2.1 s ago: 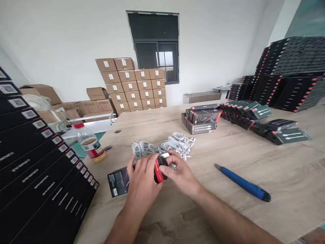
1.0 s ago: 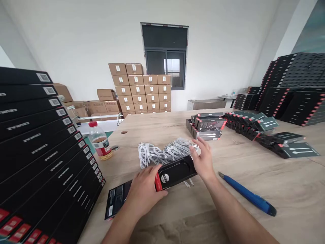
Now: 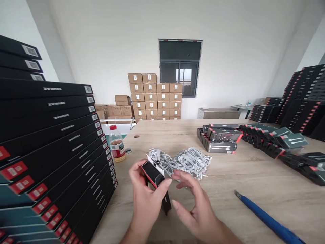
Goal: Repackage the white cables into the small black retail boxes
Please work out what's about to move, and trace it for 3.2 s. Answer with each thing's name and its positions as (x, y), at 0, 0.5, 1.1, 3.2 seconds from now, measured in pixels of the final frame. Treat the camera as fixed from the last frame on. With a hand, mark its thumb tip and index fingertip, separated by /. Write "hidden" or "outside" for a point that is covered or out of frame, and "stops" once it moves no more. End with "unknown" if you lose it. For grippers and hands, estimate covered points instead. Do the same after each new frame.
small black retail box with red stripe: (158, 184) (177, 190) (181, 199) outside
left hand: (167, 176)/(147, 163) (165, 176)/(170, 169) (170, 186)/(180, 183) (163, 192)/(166, 181)
right hand: (177, 201)/(180, 173) (191, 185)/(187, 175) (193, 187)/(187, 182) (82, 78)/(84, 77)

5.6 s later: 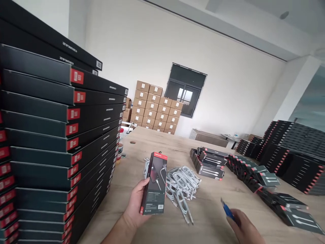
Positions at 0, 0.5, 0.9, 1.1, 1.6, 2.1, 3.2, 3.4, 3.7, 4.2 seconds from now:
small black retail box with red stripe: (155, 184) (145, 176) (145, 177) (148, 179) (155, 183) (156, 185) (167, 212) (163, 200) (154, 180) (163, 181)
blue utility knife: (230, 214) (183, 207) (179, 189) (181, 185) (172, 201) (170, 203) (178, 195) (177, 195) (176, 196) (173, 206)
left hand: (152, 176)/(161, 175) (140, 170)/(150, 167) (140, 170)/(149, 166) (142, 170)/(153, 169) (149, 172)/(162, 176) (150, 173)/(164, 177) (166, 187)/(172, 202) unknown
right hand: (222, 209)/(222, 209) (175, 199)/(170, 199) (173, 183)/(171, 183) (179, 179)/(174, 175) (172, 203)/(169, 194) (171, 204)/(167, 195) (177, 197)/(175, 186) (177, 198)/(174, 188) (173, 197)/(171, 189) (170, 195)/(170, 193)

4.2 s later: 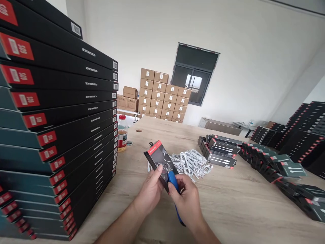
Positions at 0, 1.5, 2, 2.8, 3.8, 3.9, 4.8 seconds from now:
small black retail box with red stripe: (164, 168) hidden (166, 187) (167, 188) (175, 193) (173, 192) (178, 188)
blue utility knife: (176, 192) (205, 174) (234, 214) (233, 224) stops
right hand: (171, 182)/(172, 180) (199, 167)/(202, 167) (226, 211)/(224, 206) (219, 182)/(221, 189) unknown

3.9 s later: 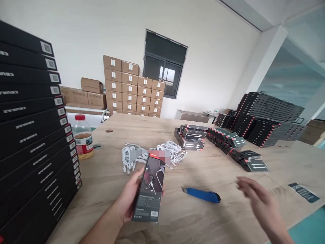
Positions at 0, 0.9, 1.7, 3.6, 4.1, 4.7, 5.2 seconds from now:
small black retail box with red stripe: (150, 188) (155, 183) (157, 196) (144, 201) (132, 204) (128, 183) (131, 180)
left hand: (148, 167)/(161, 179) (147, 170)/(141, 185) (162, 194)/(161, 199) (150, 175)/(151, 177) (163, 195)/(154, 174) (146, 186)/(153, 166) (150, 190)/(161, 173)
right hand: (242, 185)/(239, 182) (163, 164)/(161, 168) (161, 168)/(158, 170) unknown

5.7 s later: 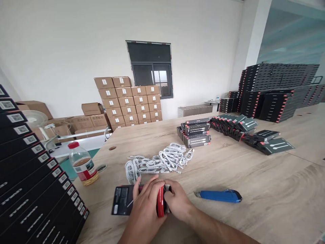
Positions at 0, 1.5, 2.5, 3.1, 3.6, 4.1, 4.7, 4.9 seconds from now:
small black retail box with red stripe: (137, 200) (128, 205) (118, 209) (119, 210) (116, 212) (115, 222) (125, 200) (131, 201)
coiled white cable: hidden hidden hidden hidden (158, 185) (158, 192) (189, 162) (185, 172)
black plastic inner tray: hidden hidden hidden hidden (164, 182) (164, 189) (166, 184) (165, 197)
left hand: (158, 206)/(166, 185) (153, 200)/(152, 181) (145, 200)/(152, 178) (145, 200)/(153, 179) (145, 203)/(147, 176) (148, 211)/(150, 184) (145, 199)/(140, 176) (145, 200)/(134, 178)
right hand: (164, 196)/(154, 190) (160, 188)/(157, 188) (153, 193)/(151, 189) (152, 193)/(147, 192) (175, 166)/(175, 165) (170, 182)/(169, 185) (189, 155)/(189, 151) (183, 158)/(181, 155)

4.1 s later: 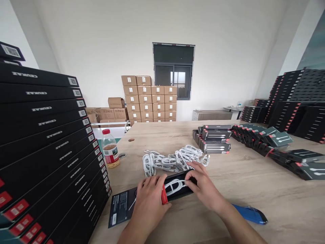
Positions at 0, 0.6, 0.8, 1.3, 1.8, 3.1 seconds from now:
small black retail box with red stripe: (136, 202) (148, 185) (153, 187) (153, 194) (157, 190) (178, 203)
coiled white cable: (175, 186) (209, 164) (205, 174) stops
black plastic inner tray: (180, 185) (187, 180) (186, 192) hidden hidden hidden
left hand: (163, 202)/(167, 177) (164, 189)/(164, 167) (166, 190)/(160, 167) (169, 192)/(170, 167) (157, 180)/(142, 163) (166, 192)/(175, 189)
right hand: (187, 180)/(186, 182) (210, 158)/(208, 154) (205, 159)/(201, 156) (184, 196)/(174, 177) (173, 209)/(180, 174) (189, 187)/(186, 186)

